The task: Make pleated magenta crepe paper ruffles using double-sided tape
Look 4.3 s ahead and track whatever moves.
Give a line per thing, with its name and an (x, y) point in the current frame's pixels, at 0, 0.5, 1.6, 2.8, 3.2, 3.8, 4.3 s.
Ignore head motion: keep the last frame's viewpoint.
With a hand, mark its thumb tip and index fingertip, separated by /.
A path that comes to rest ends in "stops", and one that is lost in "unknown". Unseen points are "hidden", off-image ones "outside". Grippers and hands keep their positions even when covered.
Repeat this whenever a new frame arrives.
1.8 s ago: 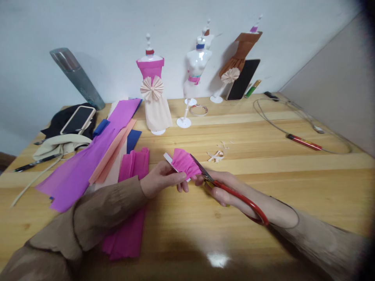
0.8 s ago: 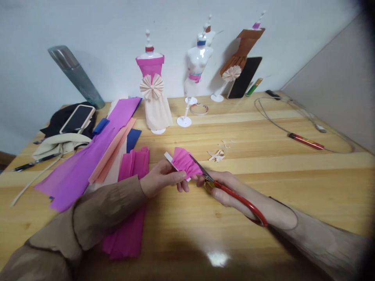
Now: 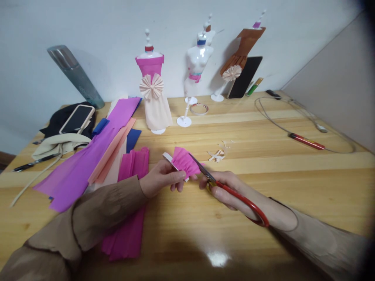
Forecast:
left hand: (189, 174)/(192, 182) (190, 175)/(192, 182) (177, 159)/(186, 180) (189, 186)/(203, 192) (192, 187)/(200, 197) unknown
right hand: (210, 189)/(205, 193) (208, 188)/(203, 195) (208, 189)/(201, 197) (215, 196)/(190, 183) (212, 195)/(189, 184) (211, 194)/(194, 189) (211, 191)/(203, 194)

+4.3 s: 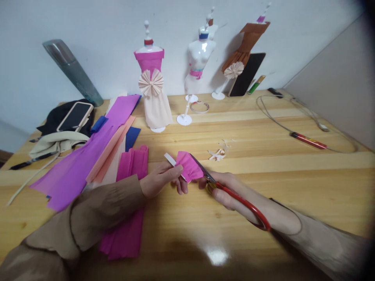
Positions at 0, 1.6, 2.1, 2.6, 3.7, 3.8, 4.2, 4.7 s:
tape roll with pleated magenta ruffle: (186, 166) (184, 167) (186, 171) stops
left hand: (193, 188)/(198, 198) (186, 188)/(199, 189) unknown
right hand: (212, 191)/(204, 194) (213, 193)/(202, 193) (215, 195)/(192, 189) (212, 196)/(189, 188) (209, 192)/(206, 196) stops

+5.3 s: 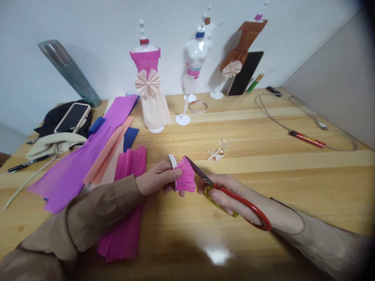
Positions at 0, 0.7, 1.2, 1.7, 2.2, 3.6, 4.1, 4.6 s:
red and yellow handled scissors: (224, 194) (223, 193) (226, 195) (223, 195) (223, 194) (231, 184) (227, 186) (220, 188)
tape roll with pleated magenta ruffle: (183, 173) (183, 178) (183, 178) (184, 180) (184, 179) (181, 173) (175, 163) (165, 152)
left hand: (185, 174)/(197, 198) (188, 177)/(182, 197) (190, 178)/(182, 197) (191, 180)/(184, 198) (191, 179)/(184, 197) (182, 166)/(182, 187) (172, 149)/(177, 174) (159, 137)/(167, 160)
right hand: (209, 192)/(202, 198) (206, 194)/(199, 193) (209, 199)/(191, 186) (204, 199)/(193, 188) (203, 195)/(207, 196) (213, 174)/(213, 186) (214, 174)/(207, 185) (202, 189)/(205, 194)

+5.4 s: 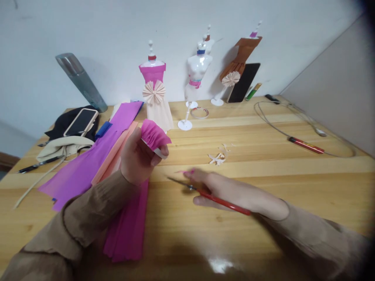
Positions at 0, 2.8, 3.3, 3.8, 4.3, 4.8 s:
red and yellow handled scissors: (206, 195) (189, 204) stops
tape roll with pleated magenta ruffle: (155, 137) (186, 152) (174, 153) (184, 169) (183, 175) (188, 166)
left hand: (143, 122)/(159, 143) (184, 139)/(187, 153) (178, 150)/(176, 169) (195, 170)/(178, 185) (187, 161)/(167, 180) (179, 170)/(175, 172)

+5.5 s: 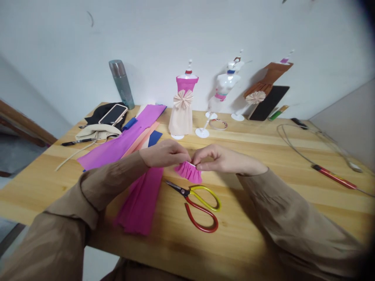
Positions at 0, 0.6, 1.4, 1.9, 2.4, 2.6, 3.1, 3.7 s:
tape roll with pleated magenta ruffle: (189, 169) (189, 176) (185, 158) (185, 158) (189, 158) (189, 159) (194, 158) (194, 158)
magenta crepe paper sheet: (141, 195) (141, 195) (141, 195) (141, 195) (141, 195) (142, 191) (142, 192) (177, 211)
left hand: (187, 160)/(182, 169) (180, 168)/(188, 171) (146, 149)/(149, 151) (166, 145)/(169, 144) (157, 143)/(159, 146) (153, 148)/(146, 153) (156, 153)/(147, 154) (159, 164)/(153, 172)
right hand: (194, 170)/(197, 172) (195, 170)/(195, 176) (200, 162)/(189, 163) (200, 163)/(199, 166) (205, 161)/(199, 166) (208, 163)/(198, 167) (192, 172)/(185, 168) (190, 183)/(186, 175)

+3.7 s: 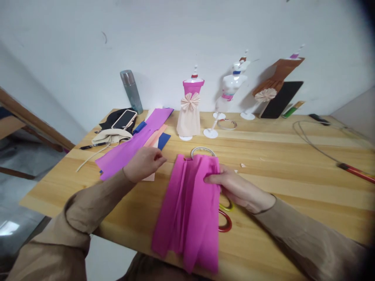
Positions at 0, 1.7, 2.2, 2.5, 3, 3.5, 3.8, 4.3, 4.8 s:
tape roll with pleated magenta ruffle: (203, 152) (203, 152) (203, 152) (203, 152) (203, 152) (203, 152) (204, 154) (225, 149) (232, 154)
magenta crepe paper sheet: (189, 209) (151, 183) (154, 185) (158, 181) (178, 181) (159, 190) (160, 199) (182, 196) (182, 194)
left hand: (170, 164)/(164, 172) (135, 164)/(132, 157) (133, 164)/(144, 155) (145, 148)/(156, 150) (191, 154)/(189, 156) (159, 147)/(163, 150) (165, 147)/(168, 149) (185, 144)/(188, 147) (168, 251)/(169, 234)
right hand: (201, 182)/(197, 174) (192, 206)/(181, 205) (185, 212)/(185, 211) (186, 193)/(177, 190) (194, 213)/(199, 224) unknown

